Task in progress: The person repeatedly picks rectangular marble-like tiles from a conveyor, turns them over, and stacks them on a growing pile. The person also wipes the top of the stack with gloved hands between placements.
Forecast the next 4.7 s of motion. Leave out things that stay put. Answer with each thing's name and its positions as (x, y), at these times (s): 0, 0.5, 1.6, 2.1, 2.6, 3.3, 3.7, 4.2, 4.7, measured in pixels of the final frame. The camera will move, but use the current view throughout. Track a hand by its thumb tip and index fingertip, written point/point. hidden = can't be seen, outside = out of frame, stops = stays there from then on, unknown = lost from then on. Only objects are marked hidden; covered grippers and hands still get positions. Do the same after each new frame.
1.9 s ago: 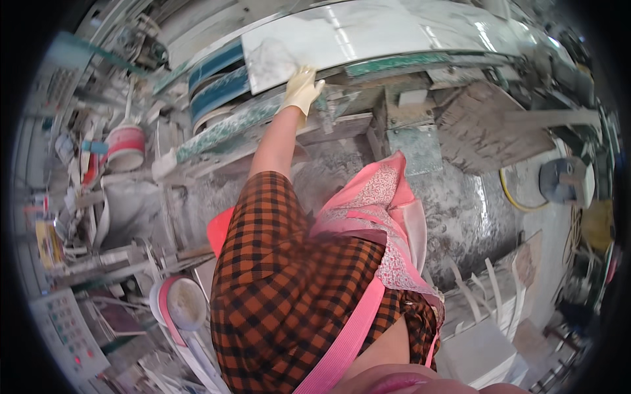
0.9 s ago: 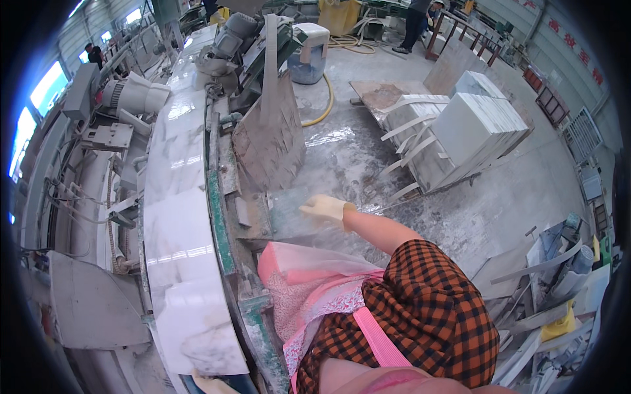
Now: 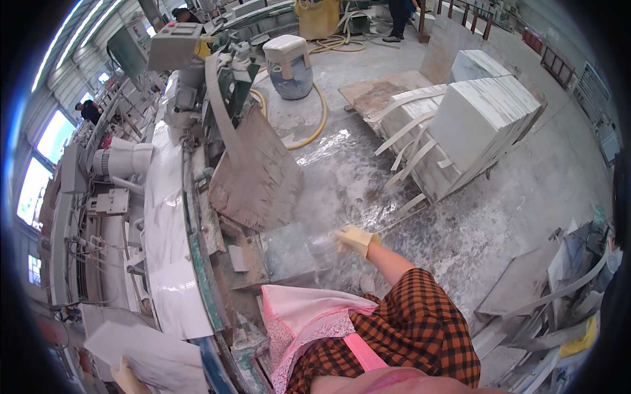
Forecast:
white marble tile with a grey smudge: (150, 359) (336, 168) (352, 86) (389, 52) (407, 30) (453, 55) (459, 60) (468, 57) (467, 74)
left hand: (121, 354)/(118, 348) (301, 202)/(298, 199) (350, 138)/(354, 129) (375, 79)/(375, 79) (402, 57)/(403, 59) (449, 75)/(450, 78) (455, 79)/(457, 85) (469, 69)/(471, 79) (443, 85)/(445, 84)
right hand: (333, 233)/(335, 239) (396, 191)/(377, 209) (374, 116)/(368, 114) (404, 91)/(399, 96) (489, 102)/(497, 101) stops

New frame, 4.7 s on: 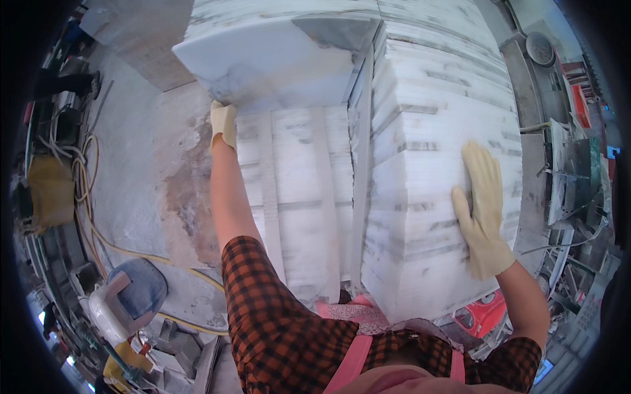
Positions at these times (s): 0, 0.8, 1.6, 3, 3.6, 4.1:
white marble tile with a grey smudge: (274, 65) (278, 93) stops
left hand: (231, 105)/(228, 95) (281, 251)/(272, 243) (405, 386)/(404, 383) outside outside outside
right hand: (460, 190)/(469, 151) (449, 167)/(459, 132) (372, 357)/(358, 360) (442, 317)/(443, 310) (425, 336)/(426, 328) (402, 366)/(404, 358)

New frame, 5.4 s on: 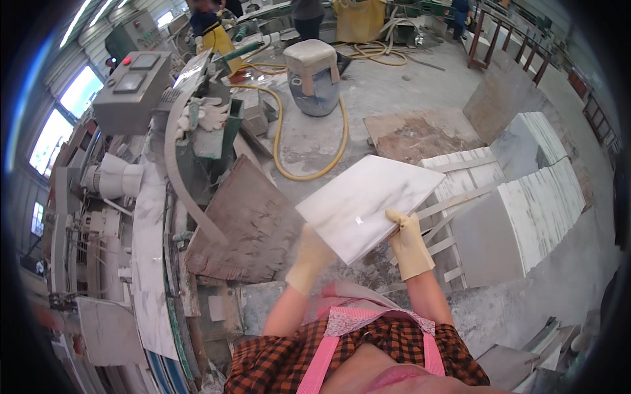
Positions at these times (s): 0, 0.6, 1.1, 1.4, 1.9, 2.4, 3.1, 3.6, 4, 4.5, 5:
white marble tile with faint veins: (367, 205) (458, 141) (503, 134) (509, 145) (514, 148) (524, 147) (516, 159) stops
left hand: (325, 229)/(336, 218) (426, 154)/(427, 148) (483, 147)/(485, 145) (499, 163)/(500, 163) (509, 163)/(508, 167) (520, 153)/(517, 157) (493, 156)/(490, 150) (472, 184)/(470, 178) (321, 222)/(321, 225) (207, 340)/(211, 340) (173, 370)/(174, 376)
right hand: (386, 213)/(391, 194) (487, 187)/(484, 184) (541, 206)/(548, 202) (541, 209)/(548, 205) (540, 209)/(547, 206) (541, 210)/(548, 207) (541, 211)/(548, 206) (540, 211)/(547, 206) (541, 201)/(548, 197) (414, 246)/(410, 242) (395, 322)/(398, 324)

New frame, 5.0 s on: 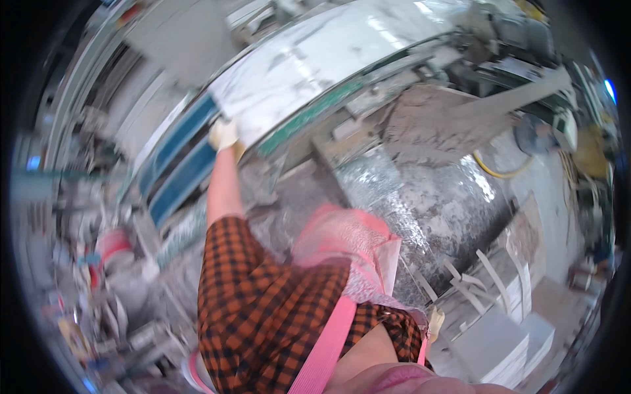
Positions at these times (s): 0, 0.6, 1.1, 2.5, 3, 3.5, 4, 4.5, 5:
white marble tile with branching grey veins: (246, 103) (264, 95) (258, 64) (527, 275) (557, 277) (566, 311) (548, 327) (545, 332) (544, 340)
left hand: (234, 115)/(222, 120) (229, 106)/(231, 112) (221, 48)/(227, 50) (494, 238)/(506, 242) (530, 245)/(527, 247) (553, 283)/(552, 283) (534, 315)/(531, 317) (528, 325)/(526, 324) (535, 327)/(532, 325)
right hand: (434, 304)/(430, 307) (424, 303)/(420, 304) (423, 290)/(421, 292) (514, 265)/(513, 258) (529, 286)/(529, 285) (532, 342)/(530, 344) (513, 362)/(513, 367) stops

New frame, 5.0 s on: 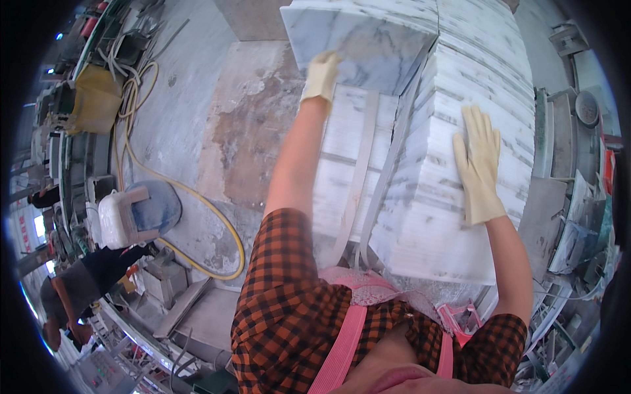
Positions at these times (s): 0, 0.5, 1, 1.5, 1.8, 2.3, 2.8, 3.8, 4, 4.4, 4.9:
white marble tile with a long grey streak: outside outside outside outside outside outside outside outside outside (350, 372) (332, 370)
left hand: (333, 57)/(333, 55) (304, 73)/(308, 63) (312, 105)/(298, 94) (279, 364)/(276, 361) outside outside outside outside outside outside/(342, 392) (296, 384)/(295, 373)
right hand: (458, 137)/(467, 110) (462, 146)/(469, 115) (456, 140)/(467, 112) (440, 117)/(440, 98) (307, 317)/(293, 307) (368, 305)/(376, 303) (406, 334)/(412, 329) (370, 352)/(374, 347) (364, 352)/(365, 349) (373, 326)/(365, 332) (387, 365)/(372, 357)

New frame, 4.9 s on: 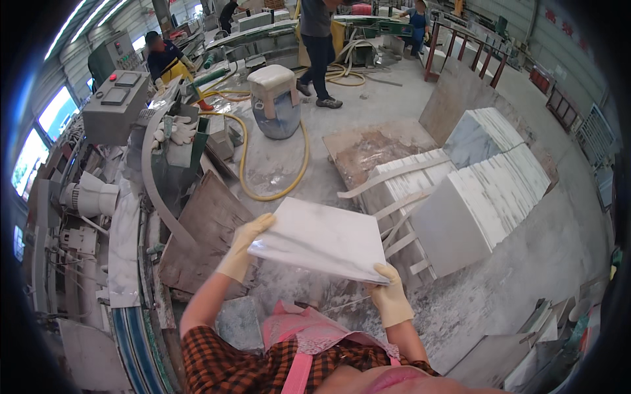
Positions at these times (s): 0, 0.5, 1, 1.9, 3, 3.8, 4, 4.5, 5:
white marble tile with a long grey streak: (320, 239) (334, 167) (386, 141) (439, 137) (458, 138) (466, 153) stops
left hand: (270, 218)/(275, 219) (314, 192)/(336, 194) (383, 162)/(392, 162) (435, 152)/(436, 152) (457, 148)/(457, 156) (439, 150)/(438, 149) (443, 150)/(444, 150) (440, 158)/(437, 152) (356, 181)/(356, 183)
right hand: (381, 268)/(370, 256) (363, 189)/(364, 180) (421, 172)/(415, 168) (486, 189)/(497, 186) (485, 184)/(495, 182) (486, 186)/(496, 182) (486, 185)/(496, 180) (486, 183)/(496, 179) (486, 179)/(495, 177)

